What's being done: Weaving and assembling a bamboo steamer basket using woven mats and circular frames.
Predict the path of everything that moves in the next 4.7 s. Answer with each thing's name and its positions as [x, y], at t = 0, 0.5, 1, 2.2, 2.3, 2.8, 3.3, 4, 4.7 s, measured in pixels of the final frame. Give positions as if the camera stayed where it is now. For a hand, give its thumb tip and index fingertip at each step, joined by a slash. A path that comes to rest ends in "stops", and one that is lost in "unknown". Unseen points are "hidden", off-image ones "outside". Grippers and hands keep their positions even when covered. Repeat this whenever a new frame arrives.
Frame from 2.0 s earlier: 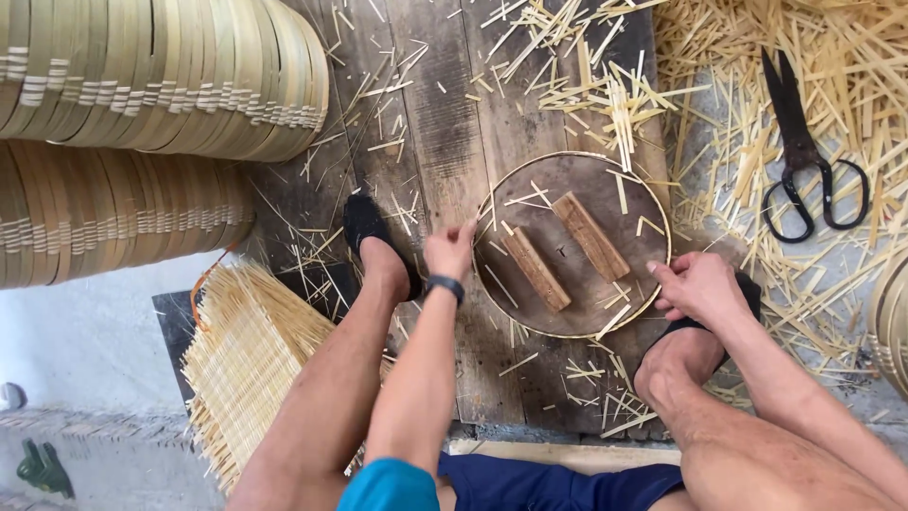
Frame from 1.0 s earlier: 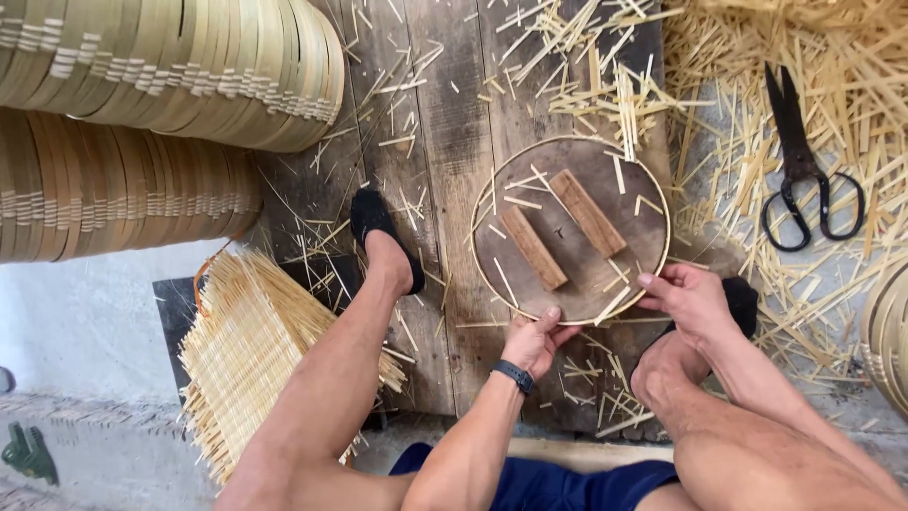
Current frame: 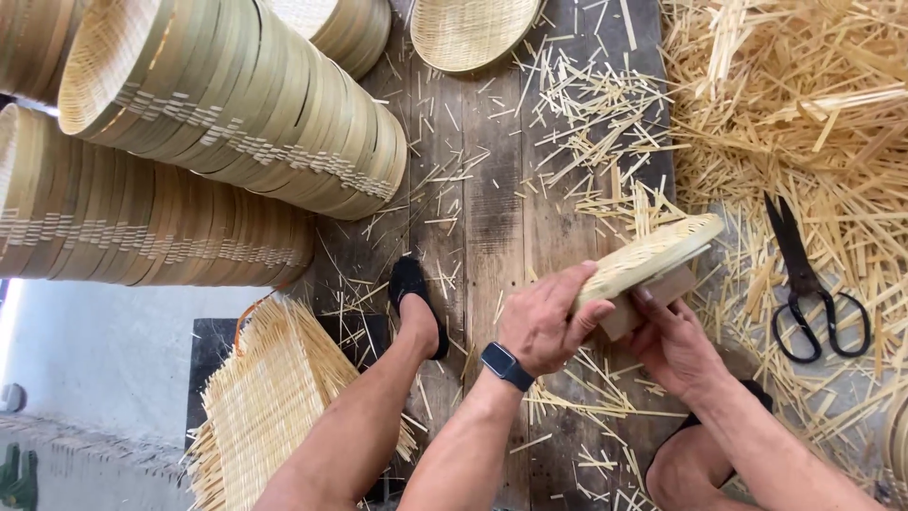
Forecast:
round woven bamboo tray: [645, 260] [518, 227] [593, 298] outside [84, 24] [100, 55] [98, 54] [102, 33] [102, 33]
round dark wooden mold with two handles: [653, 284] [665, 349] [624, 296] stops
square woven bamboo mat: [267, 405] [267, 405] [267, 405] [267, 405] [267, 405] [267, 405] [267, 405] [256, 416] [560, 237]
left hand: [610, 308]/[591, 264] [428, 227]/[448, 247] [505, 237]/[508, 239] [273, 84]/[291, 48] [152, 31]/outside [124, 77]/[122, 51] [146, 94]/[144, 67] [354, 457]/[330, 445] [482, 362]/[517, 323]
right hand: [647, 294]/[633, 276] [710, 378]/[689, 364] [701, 374]/[691, 377] [724, 370]/[730, 374] [727, 370]/[733, 378] unknown

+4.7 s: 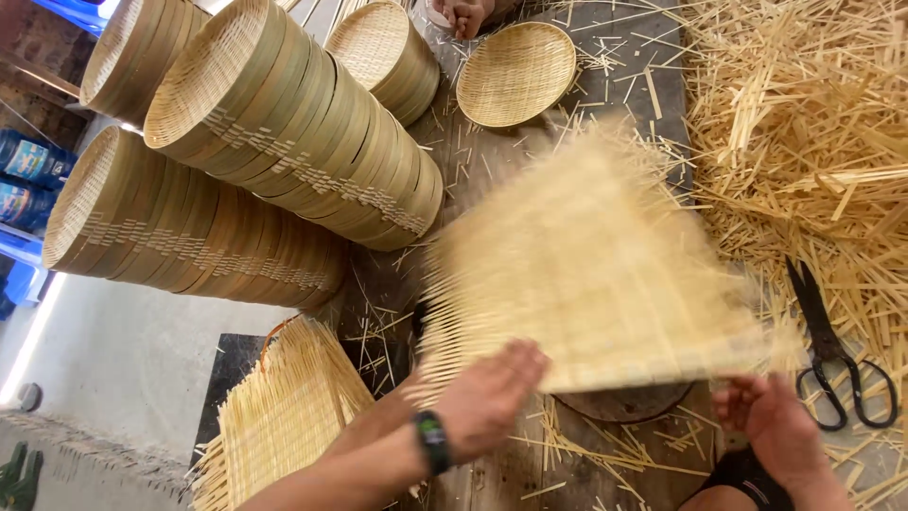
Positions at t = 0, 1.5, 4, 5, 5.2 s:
square woven bamboo mat: [589, 277] [624, 333] [616, 338] stops
thin bamboo hoop: hidden hidden [797, 431] [708, 472] [627, 251]
left hand: [502, 389]/[539, 355] [526, 334]/[478, 303] [623, 349]/[648, 328] [585, 292]/[592, 366] [456, 277]/[492, 290]
right hand: [774, 375]/[736, 372] [706, 359]/[719, 352] outside [636, 342]/[679, 301] [879, 213]/[786, 239]

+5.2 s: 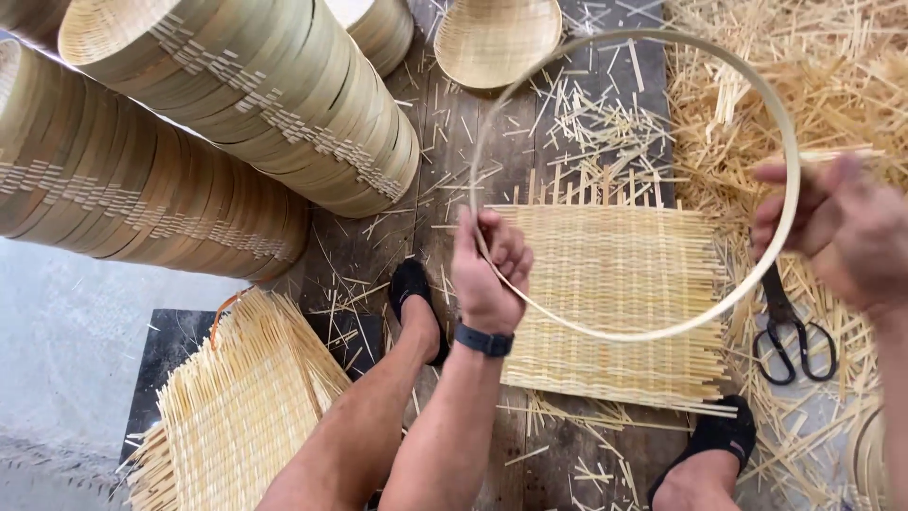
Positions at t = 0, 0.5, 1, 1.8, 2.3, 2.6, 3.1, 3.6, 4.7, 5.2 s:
thin bamboo hoop: [634, 185] [633, 241] [615, 257] [593, 280] [589, 289] [591, 294] [589, 297] [596, 285] [603, 294] [604, 286]
left hand: [466, 214]/[504, 225] [477, 209]/[487, 240] [490, 247]/[502, 250] [506, 282]/[497, 276] [501, 282]/[495, 280] [503, 288]/[496, 282] [501, 292]/[495, 287] [570, 232]/[561, 210] [581, 213]/[577, 208] [580, 206]/[583, 204]
right hand: [849, 145]/[765, 176] [788, 219]/[772, 186] [733, 252]/[731, 240] [676, 287]/[683, 278] [674, 288]/[686, 280] [674, 296]/[687, 288] [675, 298]/[686, 292] [554, 363]/[557, 300] [558, 373]/[559, 312] [552, 363]/[555, 308]

